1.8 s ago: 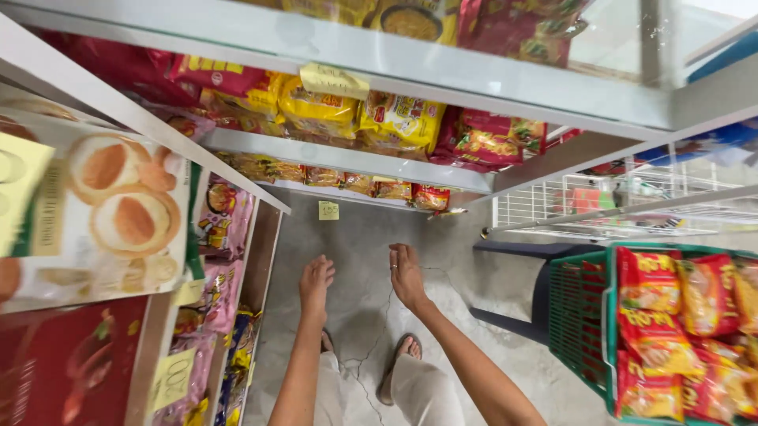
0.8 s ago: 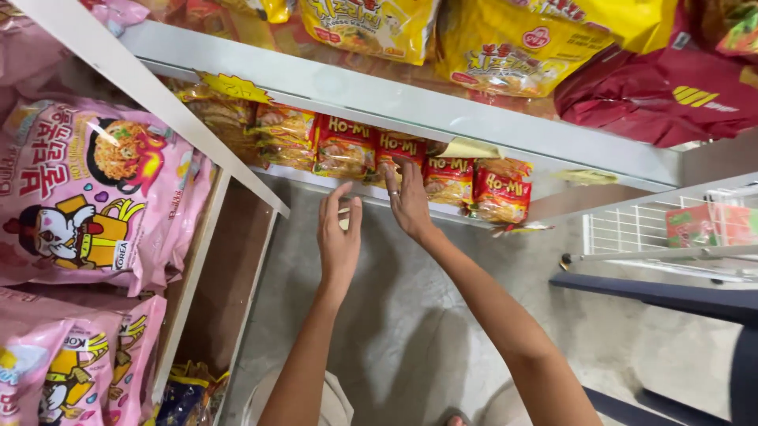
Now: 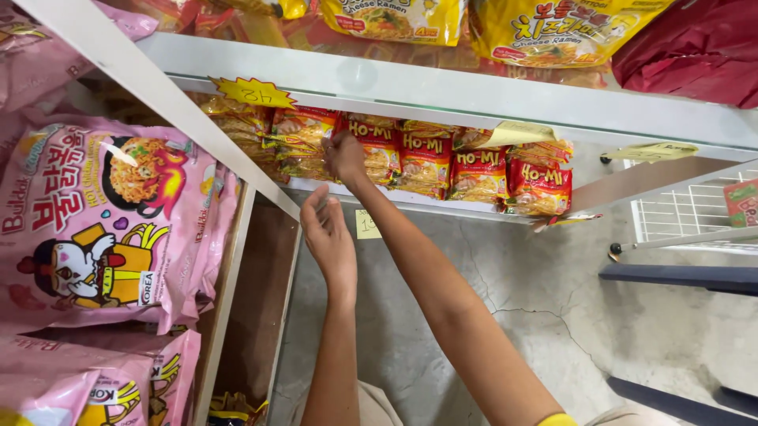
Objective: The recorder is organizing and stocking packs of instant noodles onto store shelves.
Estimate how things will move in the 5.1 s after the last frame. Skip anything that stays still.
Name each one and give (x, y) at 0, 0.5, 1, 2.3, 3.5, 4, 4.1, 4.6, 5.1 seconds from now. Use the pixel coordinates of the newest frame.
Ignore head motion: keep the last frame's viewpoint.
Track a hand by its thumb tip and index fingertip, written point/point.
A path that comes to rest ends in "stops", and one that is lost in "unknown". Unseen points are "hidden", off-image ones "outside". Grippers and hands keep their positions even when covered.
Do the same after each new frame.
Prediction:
red Ho-Mi noodle pack: (303, 133) (337, 150) (316, 209) (318, 200) (398, 232) (399, 279) (406, 286) (491, 401) hidden
red Ho-Mi noodle pack: (373, 148) (373, 148) (373, 148) (370, 139) (533, 243) (585, 267) (630, 272) hidden hidden
left hand: (332, 200)/(324, 189) (336, 202)/(321, 198) (308, 206)/(305, 199) (291, 208)/(304, 199) (382, 225)/(388, 226) (372, 276)/(396, 279) (376, 285)/(401, 286) outside/(484, 398) unknown
right hand: (322, 139)/(331, 144) (369, 175)/(374, 176) (397, 205)/(384, 206) (390, 154)/(383, 150) (509, 261)/(512, 253) (545, 281)/(540, 269) (579, 289)/(563, 278) outside unknown

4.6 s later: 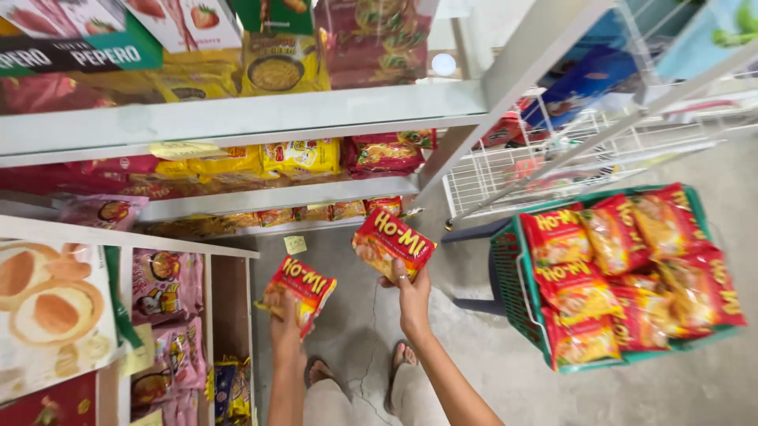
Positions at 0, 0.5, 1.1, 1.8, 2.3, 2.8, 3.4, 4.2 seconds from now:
red Ho-Mi noodle pack: (296, 293) (311, 300) outside outside outside (686, 297) (642, 287) (693, 275)
red Ho-Mi noodle pack: (393, 245) (622, 349) hidden hidden hidden outside outside outside
left hand: (287, 293)/(297, 294) (303, 336)/(284, 286) outside/(368, 400) outside outside/(577, 394) (744, 353)/(640, 288) (698, 340)/(601, 287) (750, 330)/(649, 276)
right hand: (400, 257)/(400, 252) (498, 314)/(499, 273) outside/(707, 389) outside outside outside (757, 284)/outside (675, 317)/(678, 308)

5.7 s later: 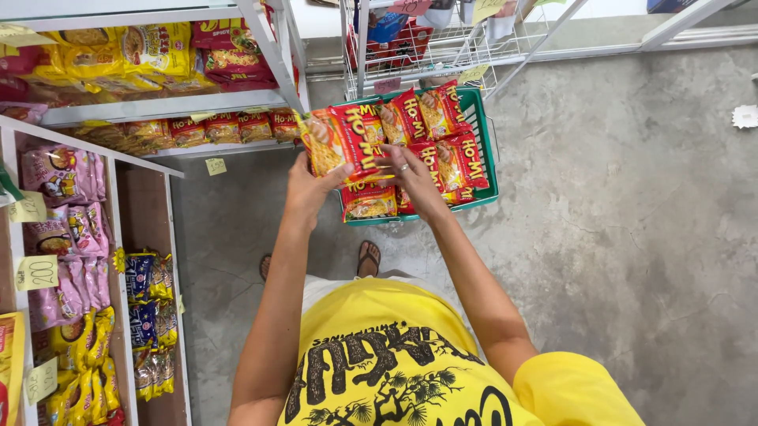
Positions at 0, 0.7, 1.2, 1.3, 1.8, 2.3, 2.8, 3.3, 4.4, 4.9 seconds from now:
red Ho-Mi noodle pack: (341, 143) (369, 147) (460, 129) (466, 136) (454, 153) (450, 154) (451, 153) (449, 152) (455, 158) (455, 158)
left hand: (349, 165)/(330, 149) (363, 178)/(351, 159) (339, 163)/(333, 158) (337, 157)/(329, 161) (328, 159)/(322, 148) (325, 158)/(320, 152) (311, 151)/(317, 153) (315, 160)/(311, 154) (272, 155)/(289, 165) (362, 190)/(348, 174)
right hand: (394, 152)/(384, 147) (390, 159)/(389, 145) (476, 137)/(468, 136) (486, 140)/(479, 136) (468, 159)/(474, 151) (467, 169)/(467, 146) (445, 160)/(469, 148) (438, 164)/(468, 146) (417, 126)/(418, 122) (301, 74)/(286, 79)

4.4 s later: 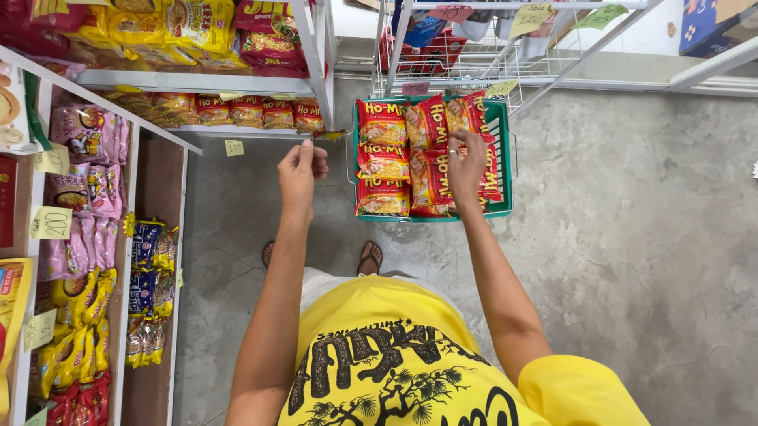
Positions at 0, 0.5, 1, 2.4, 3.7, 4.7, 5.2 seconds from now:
left hand: (307, 141)/(322, 154) (389, 192)/(377, 174) (416, 225)/(440, 210) (167, 126)/(154, 132) (191, 154)/(177, 148) (237, 137)/(231, 131) (249, 136)/(241, 127)
right hand: (453, 138)/(454, 134) (357, 69)/(340, 71) (270, 51)/(238, 54) (242, 112)/(248, 127) (277, 160)/(288, 160) (288, 137)/(298, 133) (297, 128)/(306, 124)

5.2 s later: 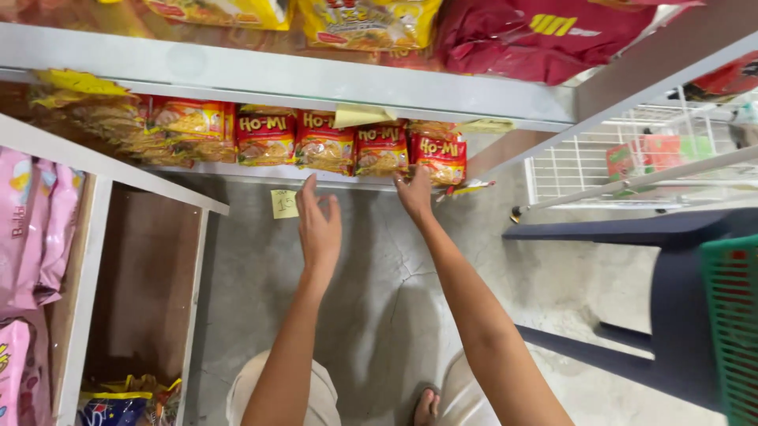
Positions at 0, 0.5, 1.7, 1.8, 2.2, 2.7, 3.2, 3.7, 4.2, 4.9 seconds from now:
red Ho-Mi noodle pack: (381, 149) (377, 160) (357, 218) (356, 222) (341, 189) (336, 185) (348, 199) (387, 200) (434, 201) (417, 213)
red Ho-Mi noodle pack: (439, 159) (439, 159) (439, 159) (439, 159) (439, 159) (450, 166) (448, 166) (453, 181) (475, 194) (487, 207)
left hand: (330, 201)/(312, 181) (343, 196)/(326, 177) (359, 188)/(350, 184) (362, 189)/(358, 185) (305, 172)/(329, 175) (297, 178)/(324, 181) (349, 178)/(342, 177) (375, 187)/(364, 178) (385, 187)/(387, 178) (358, 206)/(356, 194)
right hand: (396, 173)/(409, 166) (389, 166)/(409, 165) (404, 192)/(400, 189) (408, 196)/(397, 189) (470, 168)/(478, 171) (469, 175)/(486, 173) (472, 175)/(477, 174) (481, 185)/(483, 182) (477, 201)/(468, 186) (475, 208)/(464, 200)

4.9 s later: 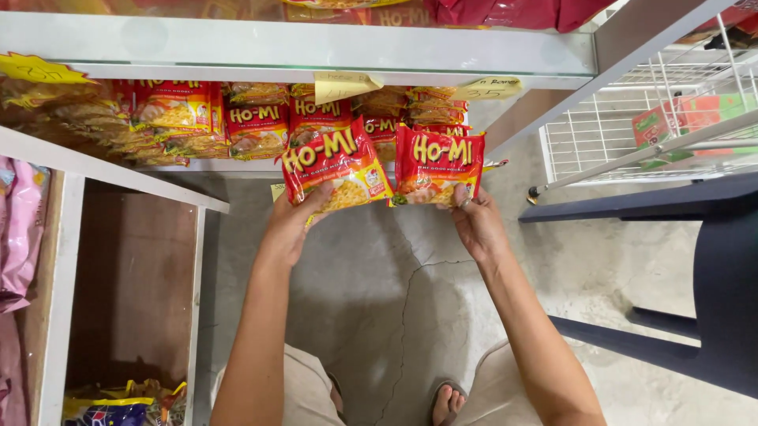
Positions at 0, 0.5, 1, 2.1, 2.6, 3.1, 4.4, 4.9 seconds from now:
red Ho-Mi noodle pack: (335, 168) (312, 181) (290, 188) (106, 375) hidden hidden hidden hidden
red Ho-Mi noodle pack: (438, 166) (412, 190) (366, 180) hidden hidden hidden hidden hidden
left hand: (327, 187)/(327, 175) (286, 190)/(303, 186) (259, 207)/(288, 202) outside/(77, 355) unknown
right hand: (458, 185)/(447, 178) (438, 194)/(433, 185) (401, 201)/(394, 194) unknown

